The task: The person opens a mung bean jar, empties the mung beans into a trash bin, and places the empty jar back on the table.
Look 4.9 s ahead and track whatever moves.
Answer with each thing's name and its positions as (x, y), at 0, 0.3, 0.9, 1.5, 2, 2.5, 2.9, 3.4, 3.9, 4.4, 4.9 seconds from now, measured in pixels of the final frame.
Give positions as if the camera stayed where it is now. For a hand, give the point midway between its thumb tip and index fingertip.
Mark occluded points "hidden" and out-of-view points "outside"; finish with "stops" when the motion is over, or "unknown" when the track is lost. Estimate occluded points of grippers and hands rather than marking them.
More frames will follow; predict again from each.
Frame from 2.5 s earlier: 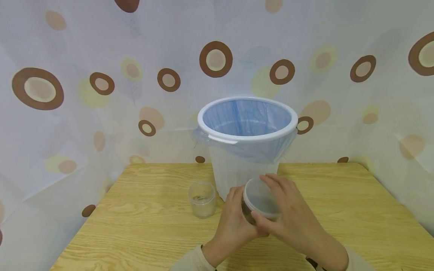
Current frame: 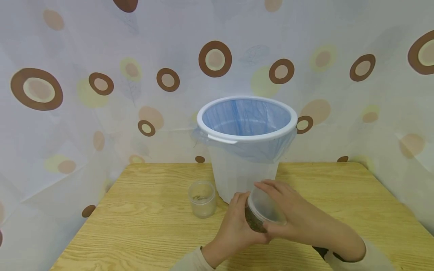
clear plastic mung bean jar: (260, 214) (259, 211) (261, 213) (262, 215) (261, 214) (261, 215) (260, 216) (260, 216) (260, 215) (260, 219) (261, 223)
left hand: (268, 209) (268, 208) (270, 211) (270, 212) (268, 212) (269, 214) (269, 214) (268, 213) (267, 214) (268, 217) (269, 220)
right hand: (262, 201) (261, 194) (264, 196) (265, 202) (261, 196) (262, 199) (262, 204) (261, 201) (262, 201) (261, 206) (263, 213)

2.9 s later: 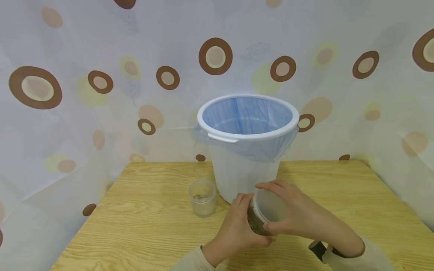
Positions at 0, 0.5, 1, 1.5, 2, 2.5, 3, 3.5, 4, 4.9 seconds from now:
clear plastic mung bean jar: (261, 216) (261, 216) (261, 215) (261, 218) (262, 223) (264, 233) (264, 225) (261, 222) (261, 222) (255, 212)
translucent jar lid: (272, 206) (272, 206) (271, 206) (271, 208) (271, 213) (274, 225) (275, 216) (274, 213) (276, 212) (282, 200)
left hand: (270, 213) (269, 213) (268, 213) (269, 216) (270, 219) (271, 224) (271, 222) (268, 219) (268, 219) (261, 210)
right hand: (262, 204) (262, 201) (263, 201) (262, 206) (264, 213) (272, 222) (266, 201) (266, 207) (268, 208) (279, 193)

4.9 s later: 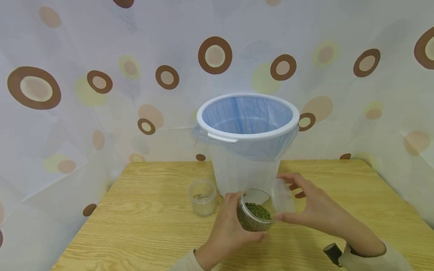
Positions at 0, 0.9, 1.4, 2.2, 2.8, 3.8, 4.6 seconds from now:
clear plastic mung bean jar: (256, 212) (252, 206) (250, 204) stops
left hand: (261, 210) (255, 205) stops
right hand: (280, 192) (287, 187) (290, 193) (288, 197) (286, 196) (285, 203) (285, 204)

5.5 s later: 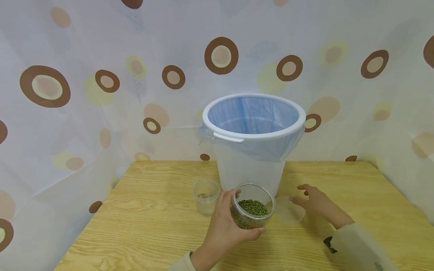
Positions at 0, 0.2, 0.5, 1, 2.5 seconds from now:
clear plastic mung bean jar: (252, 206) (252, 207) (253, 207) (251, 207) (204, 137)
left hand: (257, 207) (257, 207) (257, 207) (256, 207) (212, 133)
right hand: (296, 189) (302, 171) (311, 137) (306, 105) (296, 105)

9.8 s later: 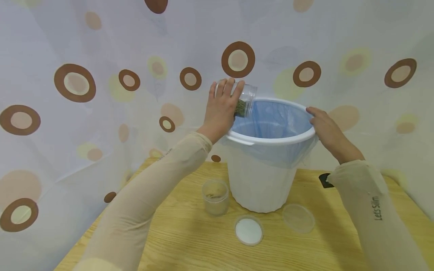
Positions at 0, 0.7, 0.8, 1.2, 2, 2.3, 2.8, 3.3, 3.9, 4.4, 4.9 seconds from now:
left hand: (239, 98) (240, 97) (240, 97) (240, 97) (240, 96) (241, 96) (243, 93) (242, 92) stops

